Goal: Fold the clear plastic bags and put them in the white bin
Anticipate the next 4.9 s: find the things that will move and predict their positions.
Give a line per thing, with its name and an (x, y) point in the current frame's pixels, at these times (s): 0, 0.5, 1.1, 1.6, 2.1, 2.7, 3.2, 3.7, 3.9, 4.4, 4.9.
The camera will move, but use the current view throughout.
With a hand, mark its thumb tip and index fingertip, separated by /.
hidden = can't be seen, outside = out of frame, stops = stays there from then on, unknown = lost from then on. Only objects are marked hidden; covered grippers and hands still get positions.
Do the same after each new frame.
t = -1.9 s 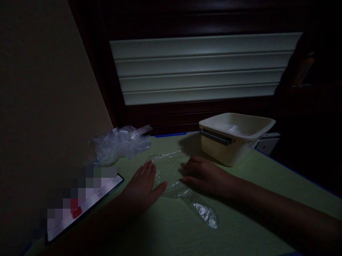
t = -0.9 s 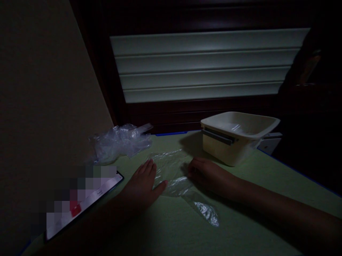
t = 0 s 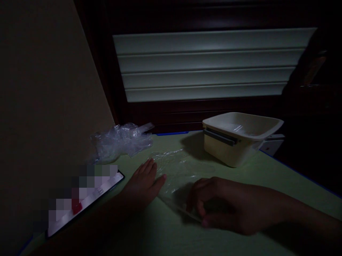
left hand: (162, 179)/(159, 167) (163, 178)/(158, 164) (161, 179)/(158, 165) (165, 179)/(158, 164) (161, 179)/(158, 165) (162, 179)/(159, 165) (162, 179)/(158, 165) (168, 184)/(160, 165) (168, 187)/(162, 167) (165, 184)/(159, 165) (165, 199)/(163, 201)
right hand: (205, 226)/(205, 231) (178, 183)/(177, 165) (174, 174)/(174, 161) (203, 175)/(201, 159) (175, 201)/(174, 176) (222, 196)/(208, 176) (165, 172)/(162, 159) (174, 167)/(172, 156) (176, 168)/(175, 156) (183, 230)/(178, 225) (191, 208)/(194, 211)

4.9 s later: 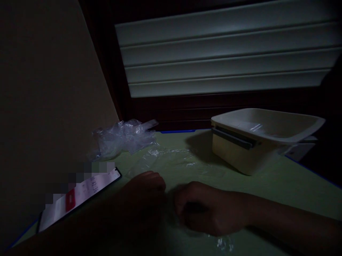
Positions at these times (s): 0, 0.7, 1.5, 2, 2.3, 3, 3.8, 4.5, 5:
clear plastic bag: (179, 181) (174, 184) (173, 185) (174, 185) (173, 185) (172, 184) (173, 180) (180, 181) (181, 183)
right hand: (190, 223)/(193, 228) (179, 196)/(185, 202) (179, 198)/(184, 209) (179, 191)/(184, 199) (178, 189)/(180, 193) (183, 179)/(180, 182) (182, 200)/(176, 189) (201, 212)/(186, 200) (197, 234)/(186, 226)

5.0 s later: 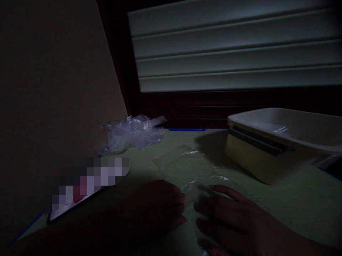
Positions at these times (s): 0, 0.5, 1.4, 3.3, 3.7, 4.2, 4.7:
clear plastic bag: (190, 185) (191, 184) (192, 185) (197, 186) (198, 187) (201, 189) (204, 192)
left hand: (186, 217)/(186, 212) (188, 222)/(183, 213) (189, 218)/(187, 208) (187, 221)/(180, 223) (194, 232)/(181, 231) (190, 232)/(181, 229) (190, 222)/(184, 218)
right hand: (208, 245)/(194, 232) (211, 244)/(190, 217) (207, 210)/(195, 194) (208, 234)/(198, 224) (211, 220)/(205, 227) (210, 211)/(217, 228) (209, 209)/(215, 226)

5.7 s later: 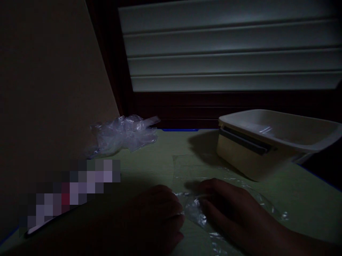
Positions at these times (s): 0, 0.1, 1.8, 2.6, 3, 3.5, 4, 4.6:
clear plastic bag: (194, 196) (195, 196) (198, 189) (193, 192) (195, 196) (193, 195) (189, 192) (191, 191)
left hand: (186, 233)/(181, 227) (186, 234)/(182, 227) (181, 225)/(180, 218) (184, 226)/(187, 216) (180, 227)/(181, 223) (179, 227)/(179, 219) (183, 230)/(179, 221) (180, 224)/(175, 222)
right hand: (206, 202)/(195, 196) (206, 202)/(195, 191) (197, 234)/(180, 210) (206, 233)/(191, 195) (204, 209)/(195, 183) (208, 193)/(197, 190) (208, 204)/(193, 194) (202, 239)/(199, 246)

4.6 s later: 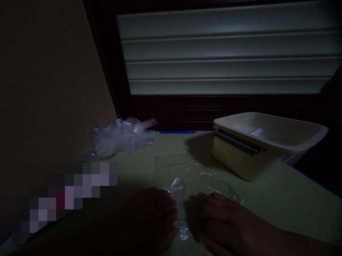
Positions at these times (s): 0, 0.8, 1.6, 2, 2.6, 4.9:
right hand: (199, 239)/(196, 246) (200, 229)/(201, 243) (202, 245)/(190, 231) (201, 240)/(200, 248) (199, 209)/(191, 203) outside/(185, 236)

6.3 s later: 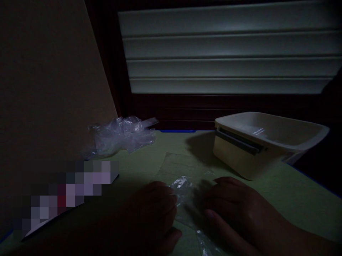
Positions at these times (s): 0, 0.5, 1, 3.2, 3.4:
left hand: (183, 229)/(176, 220) (182, 241)/(174, 233) (180, 230)/(173, 224) unknown
right hand: (209, 211)/(209, 227) (207, 227)/(189, 216) (197, 245)/(201, 245) (204, 216)/(199, 220) (204, 213)/(204, 217)

